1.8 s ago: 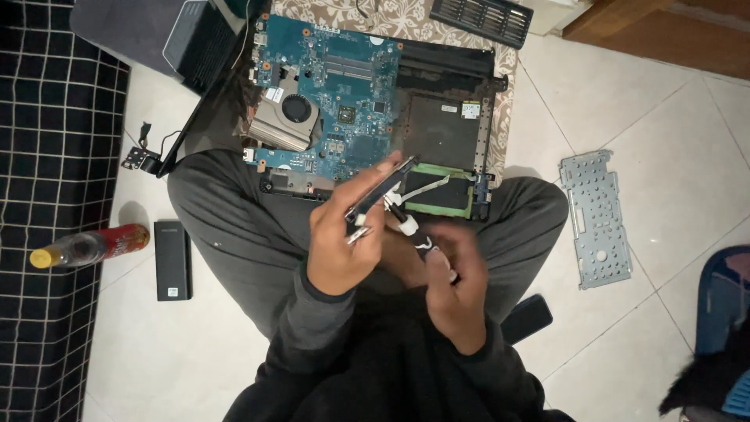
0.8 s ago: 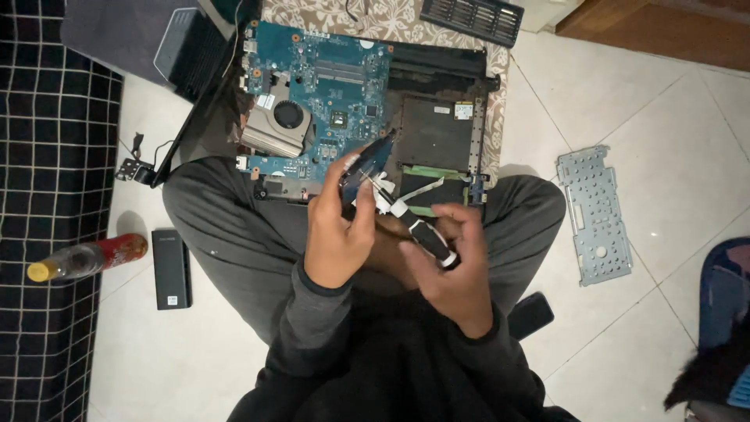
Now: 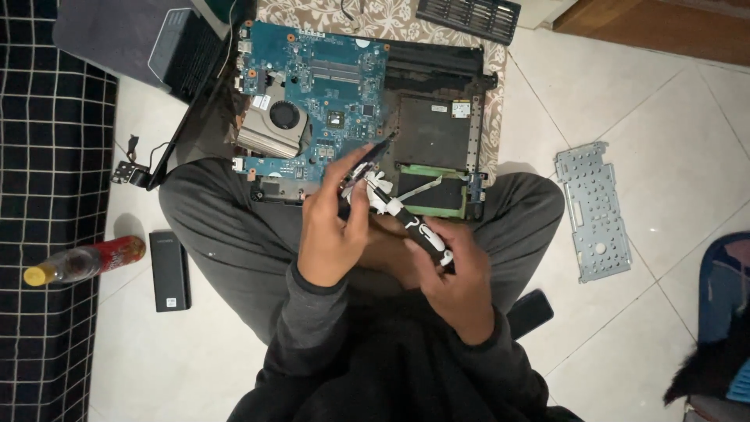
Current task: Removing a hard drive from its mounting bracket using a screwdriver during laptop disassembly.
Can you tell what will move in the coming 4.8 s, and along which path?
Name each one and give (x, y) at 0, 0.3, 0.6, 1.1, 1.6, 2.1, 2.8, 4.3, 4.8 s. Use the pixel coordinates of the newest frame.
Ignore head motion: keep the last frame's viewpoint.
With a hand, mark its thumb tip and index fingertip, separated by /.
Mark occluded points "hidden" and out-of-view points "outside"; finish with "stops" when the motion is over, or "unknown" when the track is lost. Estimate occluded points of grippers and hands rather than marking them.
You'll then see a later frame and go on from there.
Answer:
blue-labelled hard drive with cable: (366, 165) (369, 171) (364, 170) (358, 174) (342, 163) (292, 162) (297, 163) (369, 196) (369, 197)
black and white screwdriver: (412, 225) (416, 231) (407, 229) (396, 235) (396, 220) (482, 174) (477, 178) (449, 231) (448, 234)
left hand: (364, 178)/(368, 145) (366, 184)/(374, 150) (361, 183)/(371, 151) (354, 186)/(365, 153) (343, 188)/(333, 151) (301, 165)/(289, 136) (305, 168)/(296, 143) (367, 193)/(349, 147) (378, 200)/(355, 161)
right hand: (409, 243)/(428, 218) (430, 241)/(415, 222) (409, 251)/(412, 223) (385, 242)/(392, 218) (388, 228)/(387, 216) (480, 177)/(485, 170) (477, 179)/(479, 171) (450, 237)/(454, 223) (452, 239)/(456, 223)

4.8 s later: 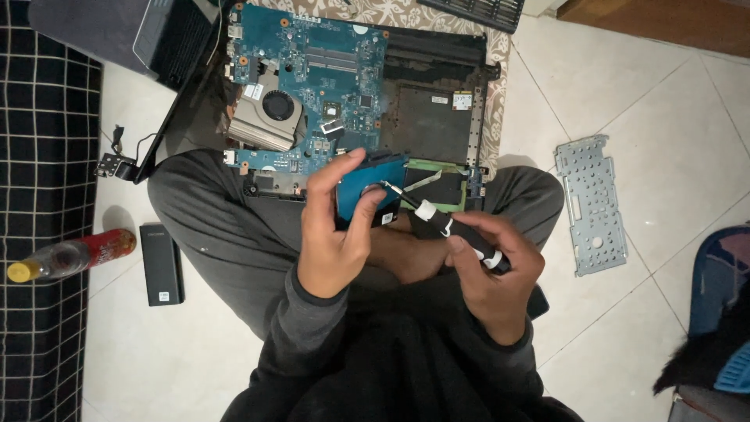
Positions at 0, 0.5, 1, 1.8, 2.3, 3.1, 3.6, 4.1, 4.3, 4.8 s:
blue-labelled hard drive with cable: (370, 191) (369, 193) (366, 194) (351, 167) (376, 171) (380, 175) (396, 173) (410, 162) (408, 160) (400, 166)
black and white screwdriver: (451, 229) (449, 231) (450, 232) (473, 183) (484, 195) (489, 201) (478, 203) (473, 202) (482, 207) (498, 208)
left hand: (380, 194)/(356, 153) (375, 193)/(349, 152) (374, 191)/(349, 156) (352, 153)/(324, 115) (381, 158)/(357, 123) (384, 158)/(363, 122) (393, 155)/(381, 123) (412, 144)/(394, 112) (408, 143)/(390, 114) (399, 150)/(380, 118)
right hand: (455, 234)/(459, 217) (453, 237)/(458, 221) (453, 236)/(459, 220) (470, 184)/(476, 175) (482, 192)/(487, 187) (491, 201)/(494, 196) (476, 202)/(482, 193) (469, 200)/(474, 189) (475, 207)/(484, 197) (495, 210)/(505, 201)

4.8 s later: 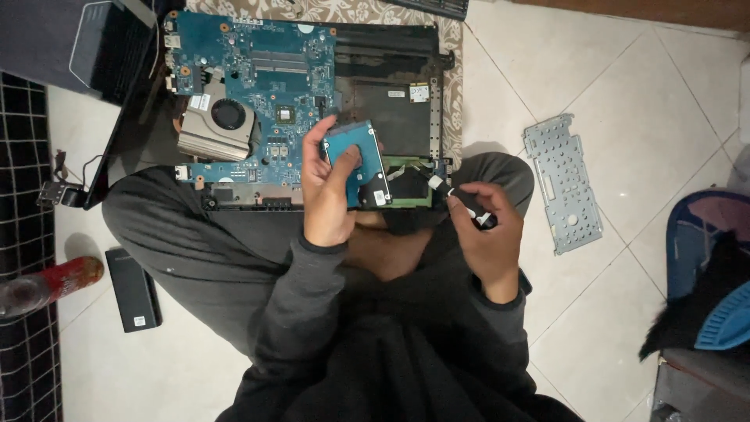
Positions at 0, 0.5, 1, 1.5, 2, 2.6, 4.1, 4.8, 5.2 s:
blue-labelled hard drive with cable: (355, 165) (337, 179) (323, 196) (320, 203) (319, 209) (320, 216) (319, 220) (315, 218) (315, 205)
black and white screwdriver: (457, 197) (439, 227) (404, 235) (405, 243) (406, 247) (408, 258) (408, 264) (406, 266) (391, 260)
left hand: (351, 149)/(329, 119) (340, 169)/(305, 139) (327, 197)/(286, 177) (329, 208)/(286, 195) (329, 215)/(287, 204) (333, 217)/(297, 219) (332, 221)/(294, 224) (334, 218)/(297, 229) (327, 206)/(304, 230)
right hand: (454, 199)/(464, 189) (441, 230)/(443, 216) (411, 252)/(416, 228) (411, 258)/(416, 234) (415, 262)/(419, 237) (408, 275)/(422, 251) (408, 279)/(422, 255) (406, 281)/(421, 258) (394, 281)/(402, 251)

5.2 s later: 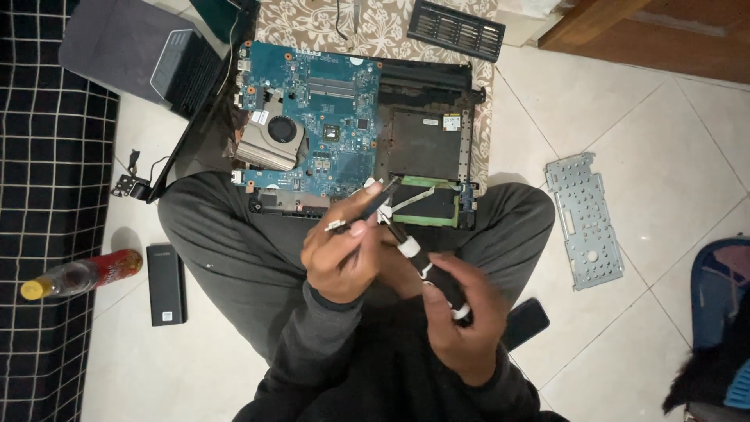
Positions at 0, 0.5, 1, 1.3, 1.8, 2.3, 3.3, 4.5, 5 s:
blue-labelled hard drive with cable: (367, 209) (364, 209) (355, 214) (350, 206) (347, 204) (350, 212) (352, 208) (340, 222) (347, 221)
black and white screwdriver: (427, 268) (421, 265) (416, 260) (410, 256) (407, 252) (409, 256) (408, 258) (396, 261) (398, 262)
left hand: (374, 212)/(358, 228) (365, 218)/(298, 197) (363, 213)/(347, 203) (355, 207)/(343, 197) (352, 205)/(339, 198) (358, 209)/(343, 207) (357, 205)/(345, 200) (342, 218)/(332, 218) (349, 218)/(342, 216)
right hand: (428, 289)/(438, 261) (425, 285)/(422, 263) (438, 264)/(425, 270) (409, 271)/(428, 254) (400, 266)/(416, 253) (429, 260)/(424, 260) (403, 266)/(413, 257) (393, 281)/(410, 253) (429, 268)/(406, 252)

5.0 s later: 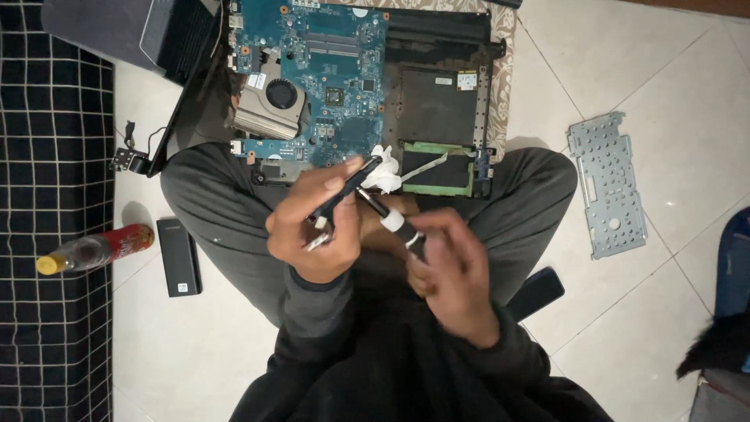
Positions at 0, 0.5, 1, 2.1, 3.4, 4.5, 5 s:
blue-labelled hard drive with cable: (347, 189) (322, 185) (340, 188) (289, 161) (262, 161) (316, 187) (317, 189)
black and white screwdriver: (405, 232) (395, 224) (397, 244) (516, 156) (501, 172) (446, 213) (443, 215)
left hand: (350, 186)/(341, 184) (322, 180)/(316, 177) (342, 183)/(334, 182) (268, 140)/(266, 124) (246, 148)/(243, 137) (339, 195)/(298, 151) (346, 197)/(300, 155)
right hand: (438, 238)/(414, 222) (395, 240)/(413, 211) (388, 256)/(406, 225) (531, 167)/(534, 159) (520, 168)/(511, 162) (475, 240)/(479, 206) (468, 244)/(473, 211)

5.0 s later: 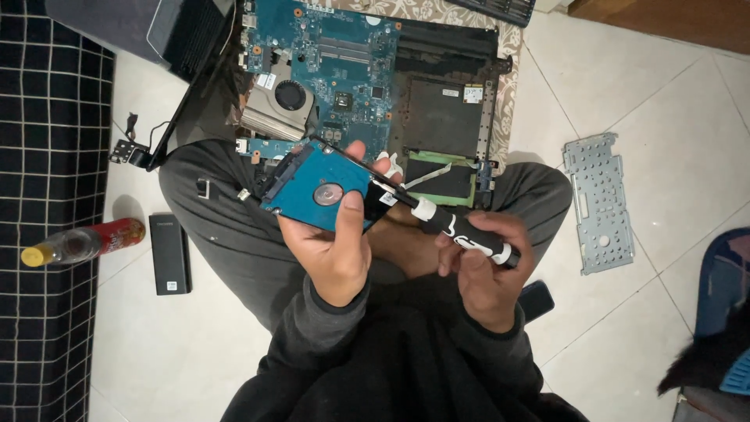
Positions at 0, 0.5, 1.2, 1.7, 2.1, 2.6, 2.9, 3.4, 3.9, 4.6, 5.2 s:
blue-labelled hard drive with cable: (329, 191) (328, 193) (324, 196) (323, 202) (327, 200) (334, 222) (338, 234) (336, 239) (333, 244) (337, 250) (337, 258)
black and white screwdriver: (449, 223) (441, 226) (442, 233) (442, 239) (457, 242) (462, 260) (463, 267) (466, 273) (461, 276) stops
left hand: (358, 200)/(316, 156) (359, 197)/(321, 160) (363, 202)/(306, 157) (361, 204)/(311, 160) (369, 206)/(308, 158) (376, 220)/(311, 189) (376, 233)/(309, 202) (375, 238)/(307, 210) (377, 241)/(306, 214) (373, 244)/(304, 233) (375, 251)/(313, 246)
right hand: (473, 253)/(478, 221) (455, 256)/(468, 230) (459, 260)/(470, 235) (457, 266)/(469, 241) (474, 269)/(489, 244) (479, 287)/(494, 260) (480, 294)/(493, 266) (483, 300)/(497, 277) (474, 303)/(489, 279) (473, 306)/(487, 281) (480, 305)/(491, 278)

